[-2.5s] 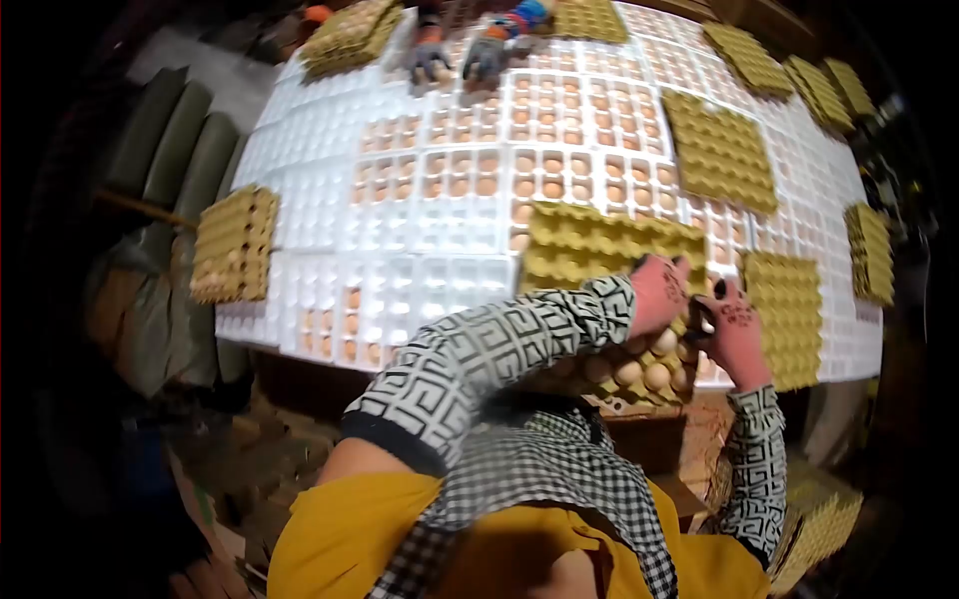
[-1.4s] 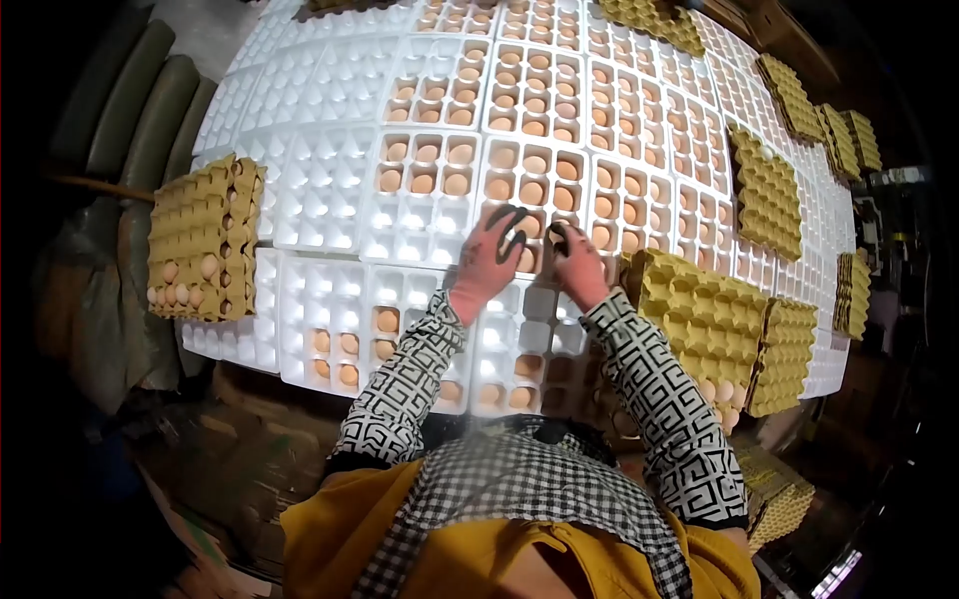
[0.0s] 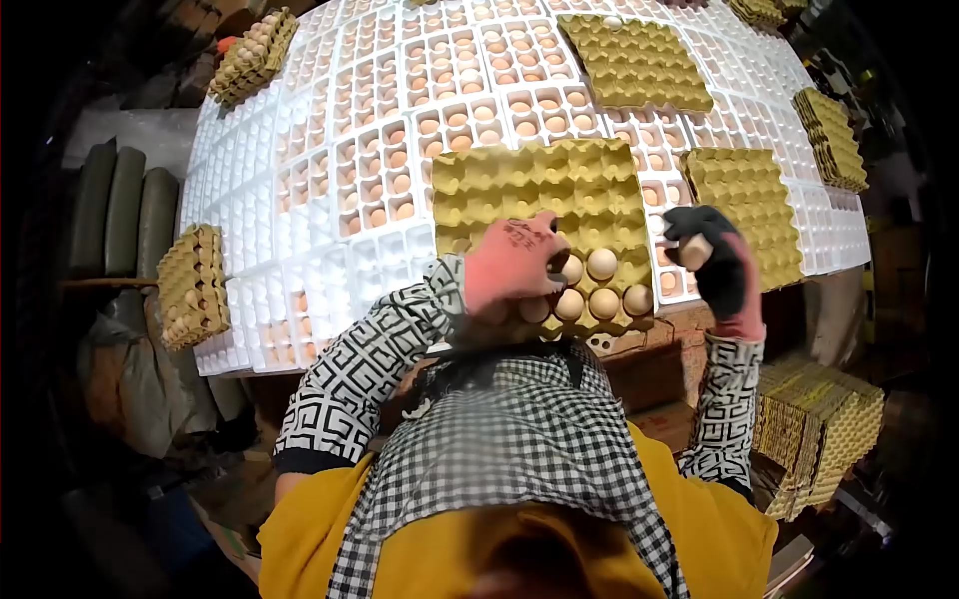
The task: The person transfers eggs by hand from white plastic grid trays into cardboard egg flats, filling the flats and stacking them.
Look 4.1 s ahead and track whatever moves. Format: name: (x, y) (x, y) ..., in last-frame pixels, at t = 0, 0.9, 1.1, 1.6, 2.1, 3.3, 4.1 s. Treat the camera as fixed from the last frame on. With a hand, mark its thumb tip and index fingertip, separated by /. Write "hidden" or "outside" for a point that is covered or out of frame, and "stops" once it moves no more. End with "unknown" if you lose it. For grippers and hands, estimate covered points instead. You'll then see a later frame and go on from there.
handful of brown eggs: hidden (460, 259) (353, 254) (380, 252) (380, 252) (380, 252) hidden
handful of brown eggs: (692, 252) (617, 276) (410, 281) (407, 264) hidden hidden hidden
left hand: (555, 283)/(558, 254) (458, 298)/(447, 250) (363, 271)/(345, 246) (382, 298)/(388, 267) (398, 302)/(391, 264) (339, 338)/(318, 312) (331, 327)/(317, 304)
right hand: (696, 234)/(682, 211) (617, 308)/(615, 261) (413, 318)/(422, 257) (407, 273)/(412, 243) (535, 334)/(530, 283) (476, 327)/(470, 285) (315, 283)/(307, 263)

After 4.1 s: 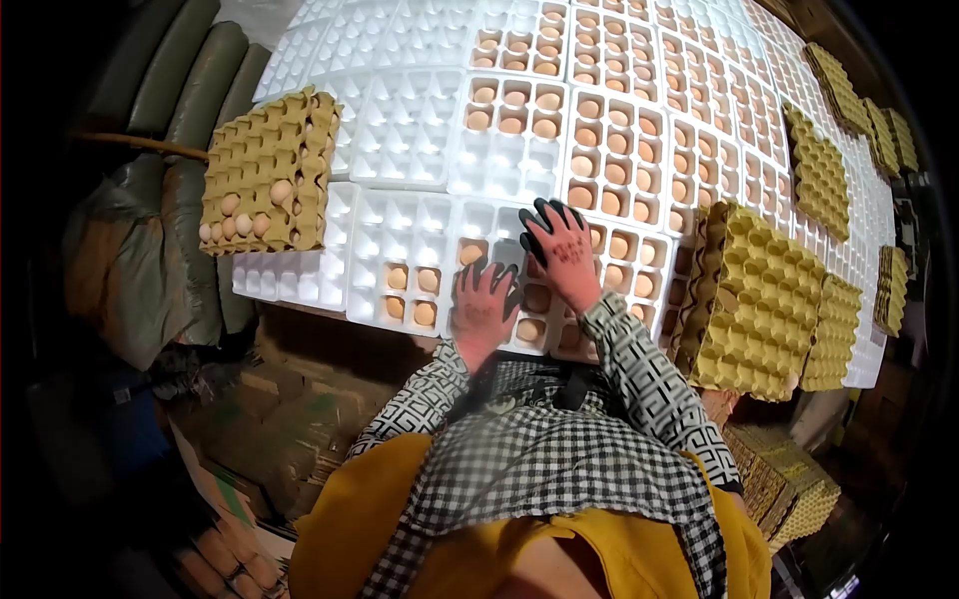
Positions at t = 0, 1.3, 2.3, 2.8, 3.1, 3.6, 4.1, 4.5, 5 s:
yellow cardboard egg flat: (757, 304) (757, 304) (851, 341) (836, 334) stops
yellow cardboard egg flat: hidden hidden (773, 319) (773, 319) (754, 310) (706, 292) (641, 275) stops
left hand: (515, 304)/(508, 271) (516, 311)/(491, 274) (742, 344)/(756, 308) (731, 323)/(722, 282) (762, 313)/(732, 272) (674, 295)/(614, 258) (608, 199)/(611, 155) (589, 184)/(587, 159) (524, 207)/(527, 203)
right hand: (529, 249)/(527, 220) (513, 281)/(509, 257) (846, 415)/(846, 413) (836, 376)/(839, 374) (793, 326)/(777, 318) (772, 343)/(760, 325) (682, 220)/(700, 177) (706, 192)/(707, 166) (666, 239)/(659, 215)

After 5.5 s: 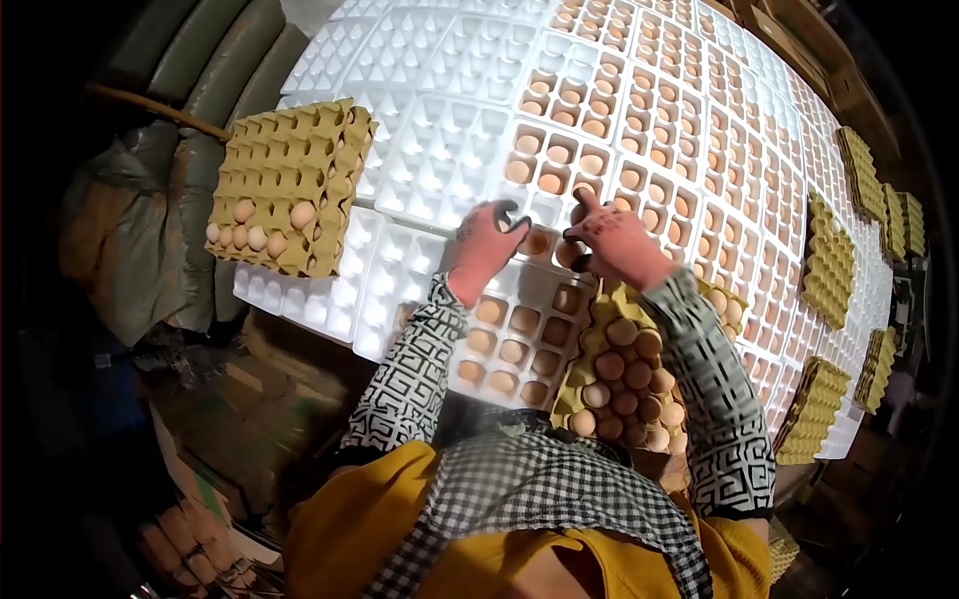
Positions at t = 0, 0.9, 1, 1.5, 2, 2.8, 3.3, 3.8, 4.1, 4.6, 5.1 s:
left hand: (527, 223)/(513, 208) (677, 340)/(697, 303) (682, 342)/(704, 312) (723, 321)/(735, 290) (708, 335)/(713, 306) (465, 226)/(447, 204) (408, 169)/(399, 145) (550, 268)/(554, 231) (647, 363)/(670, 336) (621, 358)/(636, 318) (603, 390)/(619, 349)
right hand: (595, 243)/(584, 235) (719, 299)/(719, 300) (726, 303)/(736, 292) (801, 356)/(798, 334) (781, 377)/(779, 341) (529, 216)/(541, 190) (450, 151)/(448, 130) (723, 344)/(748, 323) (694, 369)/(712, 347) (776, 383)/(770, 362) (704, 397)/(705, 378)

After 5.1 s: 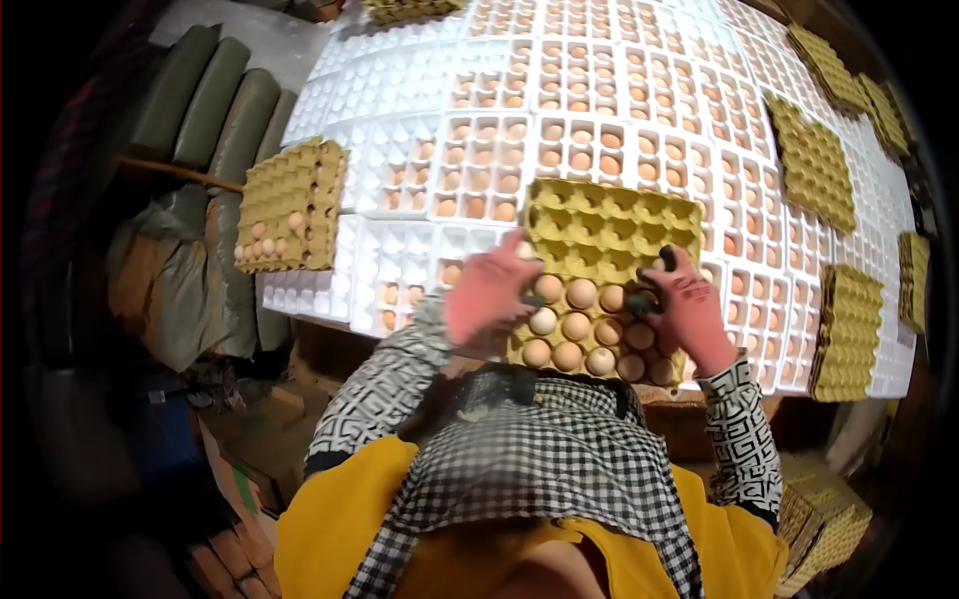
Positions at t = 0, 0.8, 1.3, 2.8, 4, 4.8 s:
left hand: (535, 308)/(541, 265) (396, 249)/(390, 231) (375, 243)/(380, 228) (558, 307)/(568, 280) (350, 291)/(329, 271) (347, 324)/(334, 301)
right hand: (655, 300)/(648, 277) (450, 242)/(445, 229) (399, 270)/(389, 244) (674, 325)/(683, 286) (397, 270)/(398, 234) (361, 195)/(352, 170)

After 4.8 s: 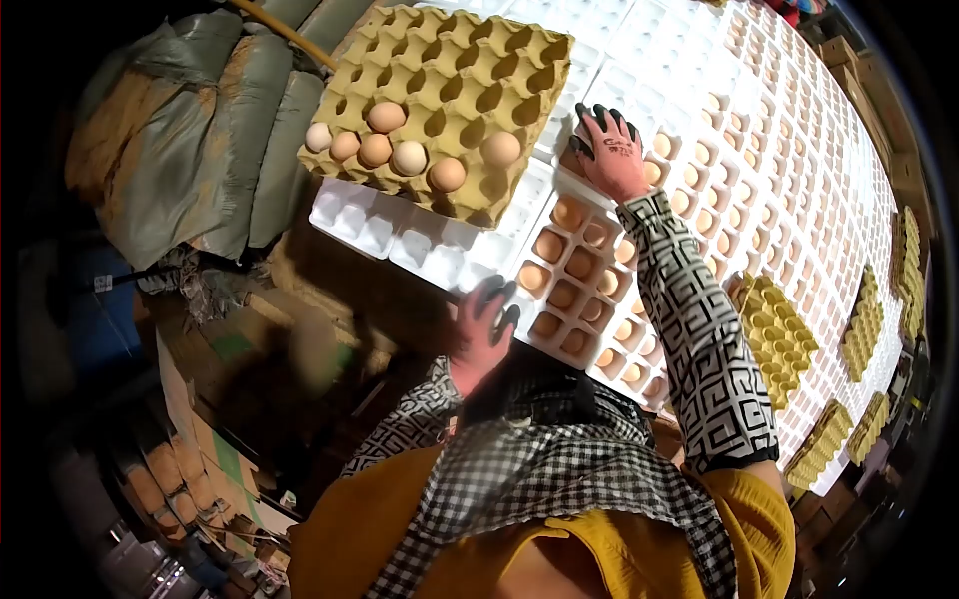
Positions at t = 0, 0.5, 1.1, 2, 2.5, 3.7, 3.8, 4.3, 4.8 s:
handful of brown eggs: hidden hidden hidden (769, 431) (764, 438) (618, 91) (626, 65) hidden hidden
handful of brown eggs: hidden hidden hidden (782, 462) (764, 451) (666, 99) (665, 101) hidden hidden
left hand: (506, 322)/(504, 289) (578, 248)/(569, 214) (607, 137)/(592, 109) (765, 441)/(776, 422) (763, 451)/(769, 428) (640, 100)/(630, 74) (641, 73)/(640, 51) (644, 91)/(642, 68) (717, 456)/(739, 422)
right hand: (577, 149)/(582, 110) (730, 384)/(745, 352) (760, 451)/(777, 433) (791, 456)/(792, 438) (756, 459)/(767, 442) (659, 112)/(678, 96) (662, 108)/(681, 95) (776, 193)/(790, 162) (772, 439)/(786, 425)

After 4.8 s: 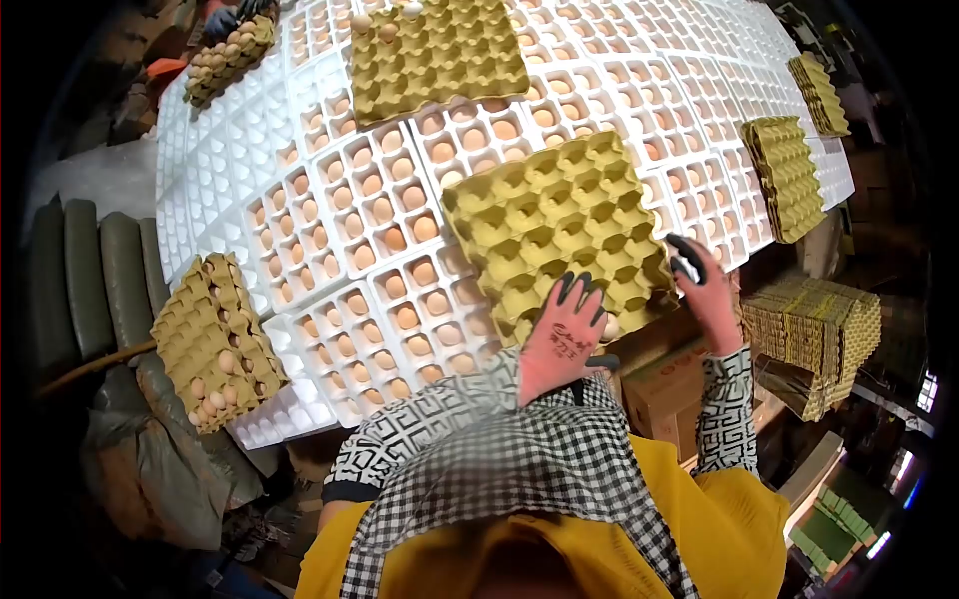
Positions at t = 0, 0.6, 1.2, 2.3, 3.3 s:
yellow cardboard egg flat: (562, 244) (562, 244) (562, 244) (654, 199) (789, 170)
pale egg: (607, 325) (545, 265) (283, 150) hidden hidden
left hand: (606, 365)/(597, 309) (527, 289)/(523, 251) (294, 151)/(274, 147) (586, 164)/(562, 133) (527, 272)/(511, 248)
right hand: (675, 272)/(678, 238) (559, 301)/(558, 242) (540, 251)/(532, 210) (761, 251)/(781, 210) (802, 226)/(814, 226)

